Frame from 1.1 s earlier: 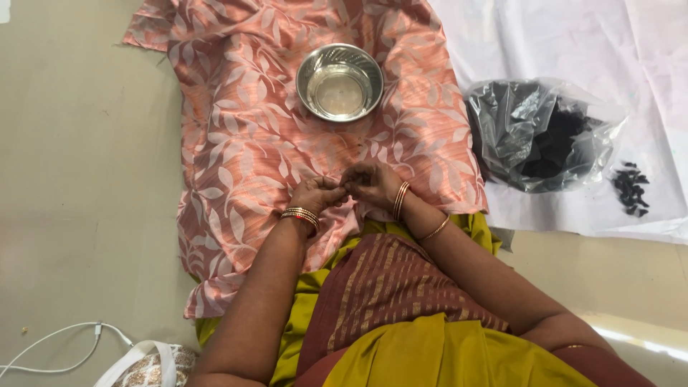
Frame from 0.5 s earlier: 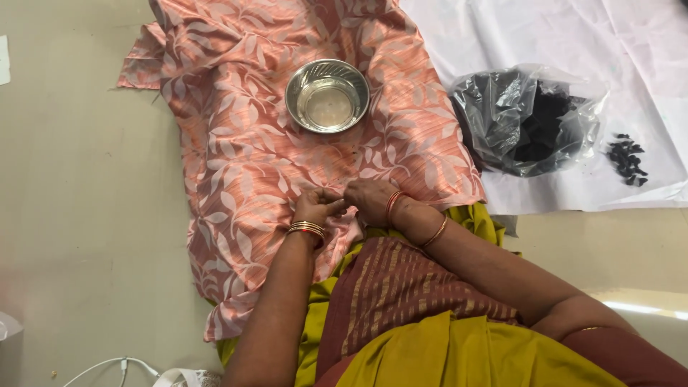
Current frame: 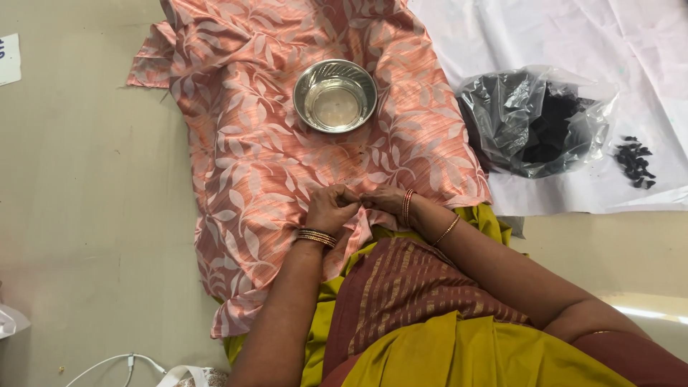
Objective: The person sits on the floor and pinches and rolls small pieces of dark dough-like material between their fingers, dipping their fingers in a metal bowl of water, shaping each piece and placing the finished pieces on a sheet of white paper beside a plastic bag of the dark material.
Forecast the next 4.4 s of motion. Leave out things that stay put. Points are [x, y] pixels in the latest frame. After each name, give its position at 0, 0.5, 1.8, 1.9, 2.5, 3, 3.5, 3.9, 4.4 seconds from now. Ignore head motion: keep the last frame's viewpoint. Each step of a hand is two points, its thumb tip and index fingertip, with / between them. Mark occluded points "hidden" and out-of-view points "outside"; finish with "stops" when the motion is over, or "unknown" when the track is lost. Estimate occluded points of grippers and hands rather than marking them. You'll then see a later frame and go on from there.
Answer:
small dark dough piece: [359, 199] [348, 186] [345, 186] [346, 189] [359, 202] [353, 196] [352, 202] [351, 206] [358, 205]
left hand: [359, 203]/[357, 201] [342, 188]/[336, 188] [340, 190]/[331, 190] [338, 190]/[326, 190] [353, 203]/[346, 198] [347, 196]/[337, 194] [342, 200]/[331, 192] [347, 203]/[337, 199] [351, 203]/[344, 195]
right hand: [369, 210]/[361, 207] [356, 192]/[347, 161] [355, 187]/[359, 141] [354, 194]/[347, 144] [361, 201]/[358, 165] [357, 195]/[358, 167] [355, 198]/[334, 185] [365, 208]/[353, 203] [365, 208]/[362, 206]

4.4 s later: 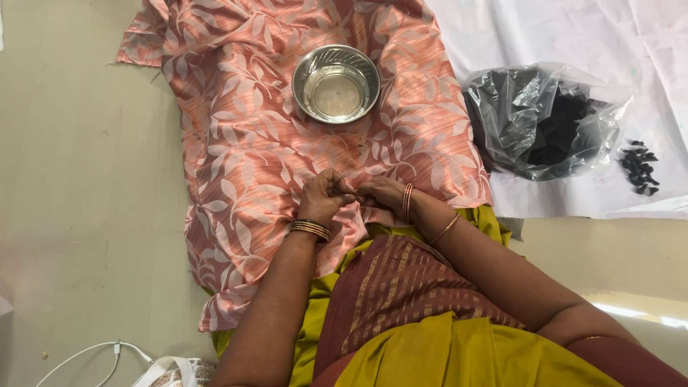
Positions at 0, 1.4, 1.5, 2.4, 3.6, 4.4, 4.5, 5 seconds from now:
small dark dough piece: [358, 197] [349, 185] [348, 186] [349, 188] [342, 187] [356, 193] [358, 193] hidden
left hand: [352, 195]/[345, 187] [344, 185]/[333, 181] [345, 186]/[333, 182] [341, 186]/[341, 185] [337, 180]/[324, 179] [352, 190]/[345, 185] [353, 185]/[349, 185] [377, 207]/[373, 193]
right hand: [365, 200]/[362, 198] [350, 188]/[346, 174] [354, 190]/[346, 177] [355, 187]/[355, 193] [344, 191]/[338, 178] [366, 200]/[361, 194] [367, 197]/[363, 196] [371, 176]/[367, 184]

